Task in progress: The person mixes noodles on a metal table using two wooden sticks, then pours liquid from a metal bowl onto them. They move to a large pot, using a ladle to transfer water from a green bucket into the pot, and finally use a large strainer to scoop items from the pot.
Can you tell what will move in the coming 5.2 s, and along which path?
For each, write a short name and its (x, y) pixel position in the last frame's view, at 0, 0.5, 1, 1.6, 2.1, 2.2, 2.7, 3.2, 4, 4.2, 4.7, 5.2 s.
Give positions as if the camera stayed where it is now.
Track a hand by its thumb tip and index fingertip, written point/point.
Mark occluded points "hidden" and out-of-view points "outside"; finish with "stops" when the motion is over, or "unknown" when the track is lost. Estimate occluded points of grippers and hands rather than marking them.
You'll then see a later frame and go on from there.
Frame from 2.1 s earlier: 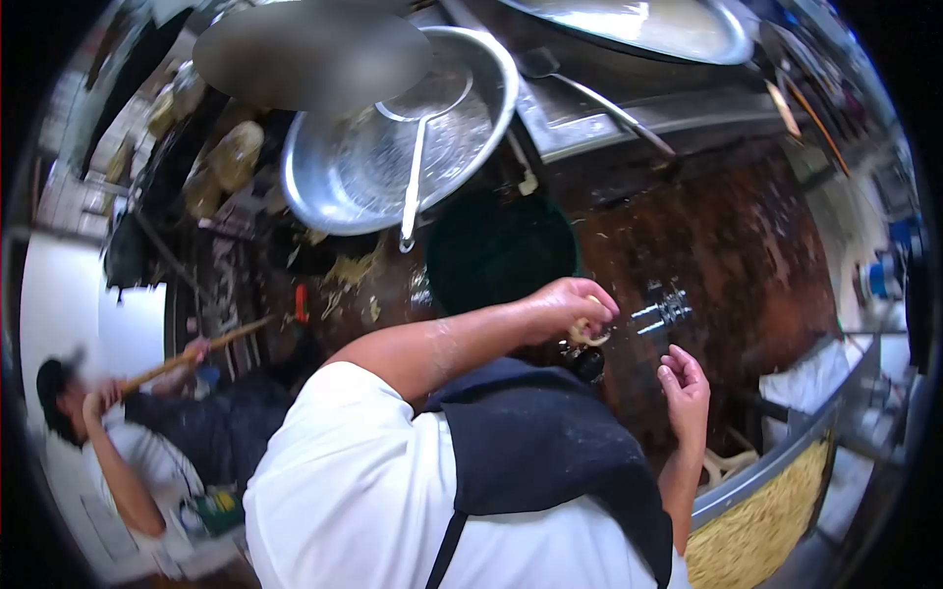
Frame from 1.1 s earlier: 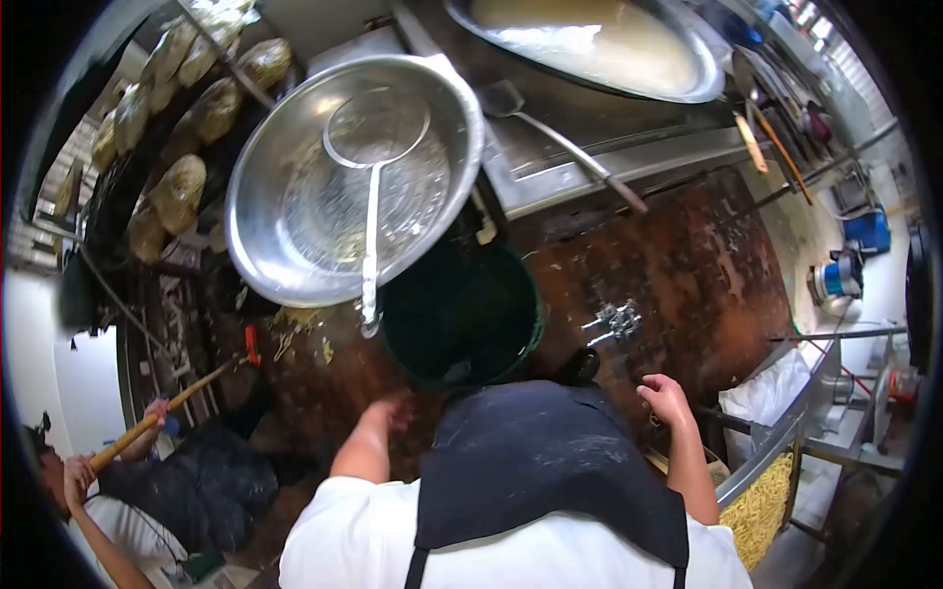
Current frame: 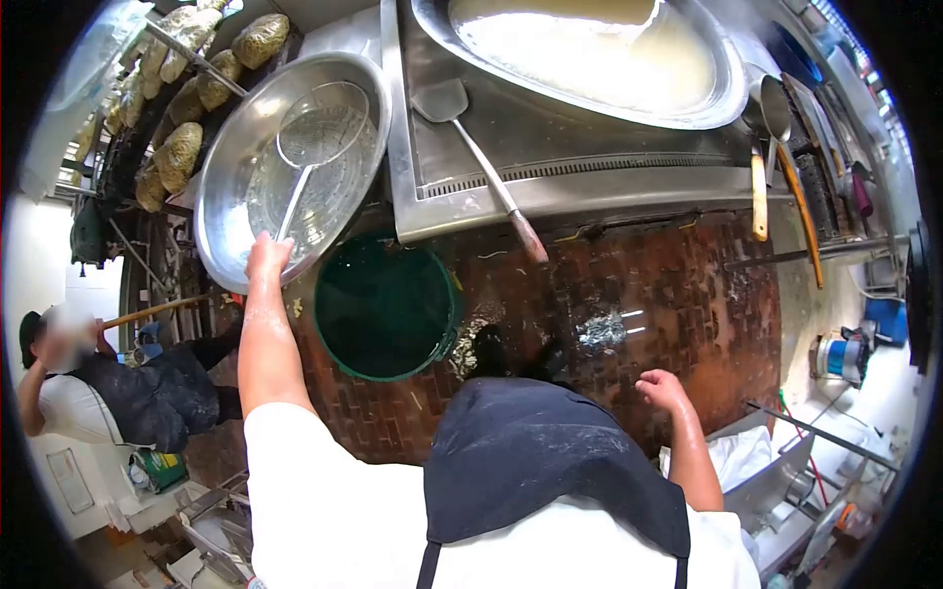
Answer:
steel water ladle: (772, 109) (772, 109) (772, 109) (776, 104) (769, 180) (705, 257) (362, 305) (362, 319) (455, 79) (516, 15) outside (342, 288)
left hand: (292, 244)/(271, 237) (320, 216)/(318, 206) (513, 314)/(504, 308) (531, 386)/(528, 402) (480, 366)/(471, 362) (462, 390)/(457, 387) (449, 480)/(450, 478) (493, 487)/(494, 486) (457, 425)/(458, 424) (462, 414)/(462, 412) (470, 441)/(469, 438) (459, 466)/(462, 464)
right hand: (637, 384)/(641, 381) (643, 391)/(647, 387) (773, 233)/(773, 229) (768, 157)/(769, 161) (801, 305)/(788, 292) (774, 353)/(756, 350) (437, 317)/(434, 309) (418, 336)/(423, 328) (553, 182)/(556, 184) (570, 87)/(564, 90) outside (436, 346)/(426, 337)

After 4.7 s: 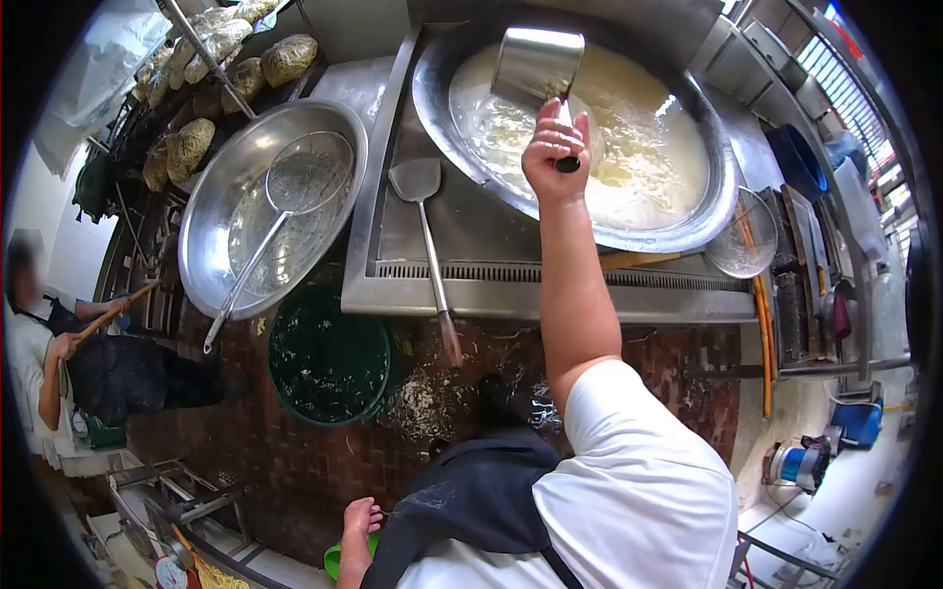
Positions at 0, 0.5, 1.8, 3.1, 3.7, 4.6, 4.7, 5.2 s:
steel water ladle: (536, 69) (256, 364) (324, 368) (603, 91) (316, 416) (329, 371) (333, 367) (314, 390)
left hand: (375, 500)/(375, 496) (363, 518)/(366, 516) (389, 549)/(390, 547) (414, 495)/(414, 494) (389, 514)/(392, 511) (431, 539)/(431, 535) (432, 542)/(434, 540) (407, 545)/(410, 543)
right hand: (584, 115)/(560, 102) (324, 428)/(322, 417) (363, 410)/(369, 401) (644, 127)/(631, 127) (380, 443)/(382, 439) (376, 386)/(384, 387) (377, 396)/(384, 391) (362, 432)/(372, 425)

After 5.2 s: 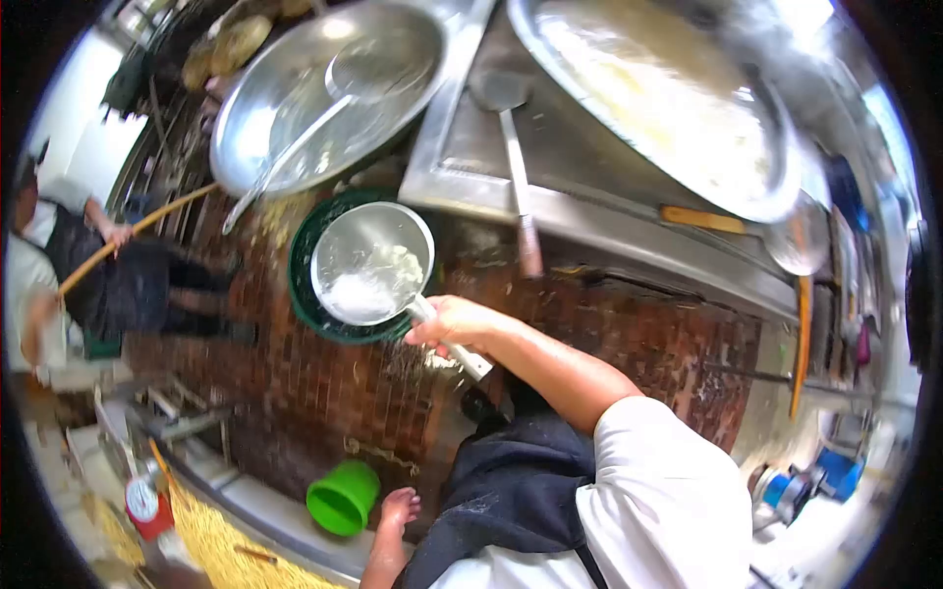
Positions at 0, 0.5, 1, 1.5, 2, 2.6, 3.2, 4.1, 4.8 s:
steel water ladle: (371, 262) (670, 105) (737, 64) (628, 22) (386, 252) (378, 283) (363, 277) (712, 94) (630, 16)
left hand: (412, 490)/(414, 488) (440, 450)/(437, 446) (462, 447)/(460, 442) (441, 452)/(440, 447) (408, 491)/(409, 490) (445, 490)/(444, 486) (414, 496)/(416, 494) (463, 475)/(463, 469) (433, 462)/(434, 458)
right hand: (409, 338)/(421, 331) (675, 201)/(682, 208) (759, 109)/(753, 109) (658, 106)/(630, 120) (422, 303)/(423, 290) (408, 298)/(417, 297) (408, 344)/(412, 336) (719, 124)/(718, 130) (672, 105)/(643, 119)

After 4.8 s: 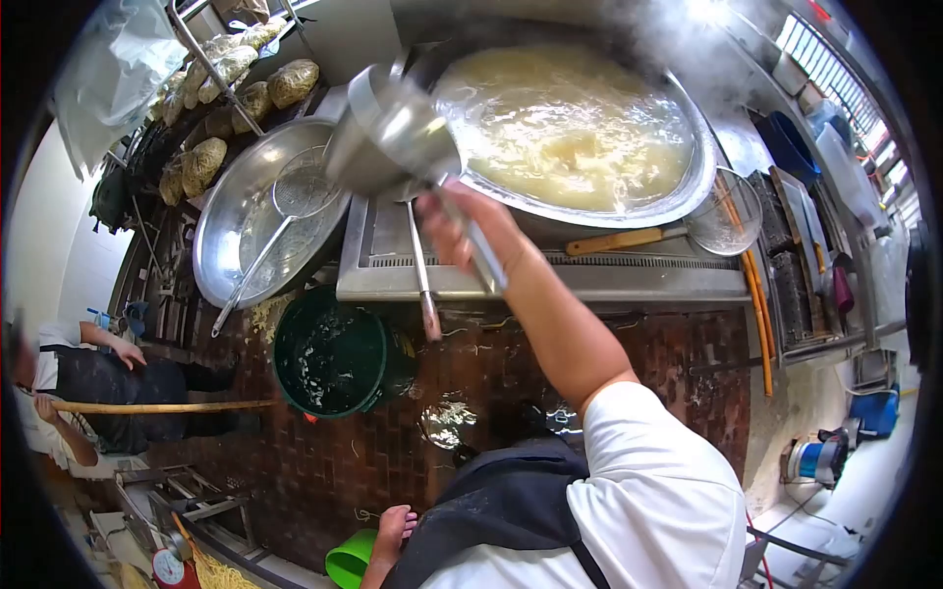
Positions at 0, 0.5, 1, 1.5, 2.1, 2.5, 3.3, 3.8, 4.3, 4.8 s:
steel water ladle: (390, 137) (332, 365) (345, 356) (334, 365) (345, 281) (548, 147) (707, 171) (791, 303) (811, 295) (824, 318)
mesh strainer with wooden handle: (675, 233) (675, 233) (675, 233) (675, 233) (675, 233) (675, 233) (675, 233) (668, 233) (737, 257) (735, 261)
left hand: (408, 507)/(410, 505) (388, 529)/(391, 526) (429, 542)/(434, 540) (422, 543)/(426, 541) (398, 507)/(401, 505) (509, 410)/(506, 405) (578, 266)/(564, 257) (579, 254)/(569, 235) (736, 363)/(724, 353) (753, 340)/(736, 347)
right hand: (447, 186)/(424, 210) (357, 400)/(363, 398) (370, 369)/(375, 362) (362, 396)/(368, 390) (392, 357)/(403, 350) (551, 191)/(560, 198) (741, 230)/(724, 235) (799, 363)/(788, 363) (815, 353)/(804, 351) (825, 377)/(815, 373)

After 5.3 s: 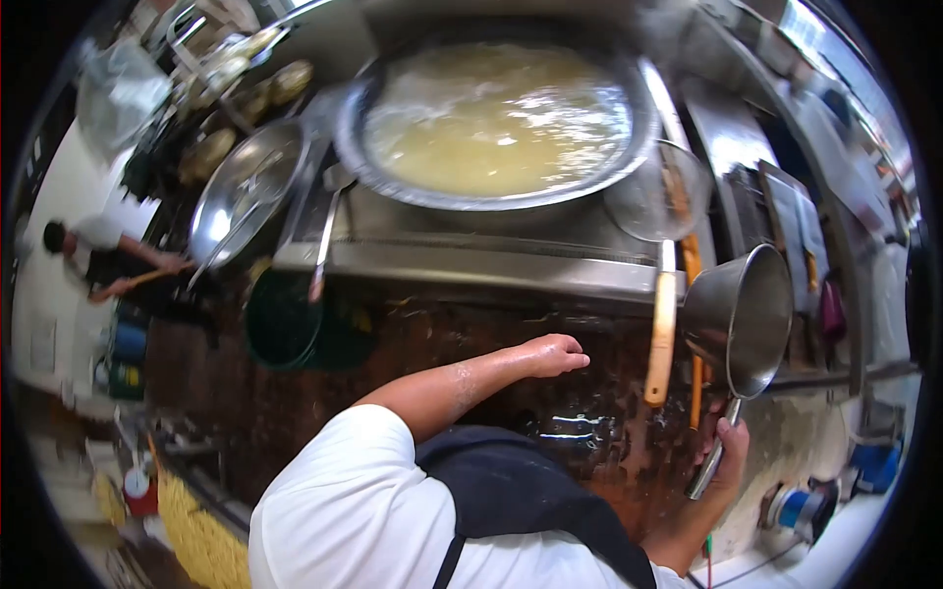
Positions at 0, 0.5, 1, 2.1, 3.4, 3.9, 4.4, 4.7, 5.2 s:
steel water ladle: (740, 320) (325, 328) (244, 352) (242, 325) (347, 112) (213, 211) (229, 336) (245, 314) (286, 318)
left hand: (588, 357)/(580, 355) (362, 421)/(361, 418) (267, 454)/(269, 453) (306, 496)/(312, 502) (314, 468)/(320, 471) (271, 411)/(294, 409) (247, 349)/(257, 347) (257, 337)/(258, 338) (294, 342)/(291, 345)
right hand: (725, 421)/(718, 406) (373, 405)/(382, 396) (259, 375)/(264, 374) (259, 355)/(265, 350) (378, 134)/(363, 134) (242, 241)/(243, 250) (252, 356)/(267, 370) (325, 334)/(333, 342) (347, 357)/(357, 364)

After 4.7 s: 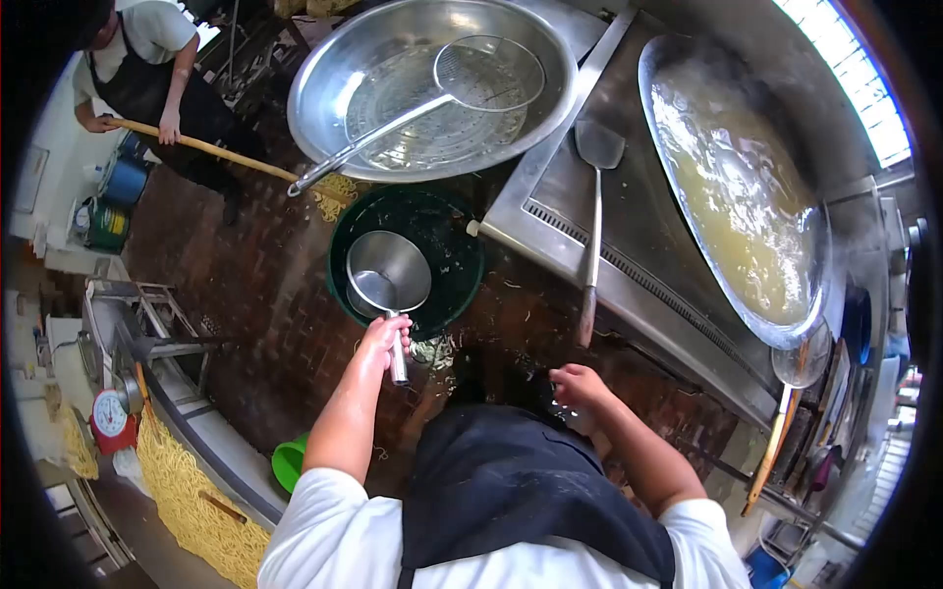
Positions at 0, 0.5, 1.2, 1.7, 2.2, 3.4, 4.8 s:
steel water ladle: (389, 272) (429, 280) (527, 256) (707, 88) (715, 96) (622, 123) (431, 282)
left hand: (409, 320)/(405, 319) (434, 321)/(430, 324) (503, 368)/(523, 344) (606, 95)/(612, 105) (644, 93)/(653, 98) (613, 178)/(591, 165) (438, 324)/(434, 327)
right hand: (552, 372)/(553, 380) (557, 398)/(561, 406) (480, 401)/(471, 394) (714, 207)/(708, 194) (734, 192)/(729, 188) (612, 141)/(599, 135) (639, 367)/(634, 364)

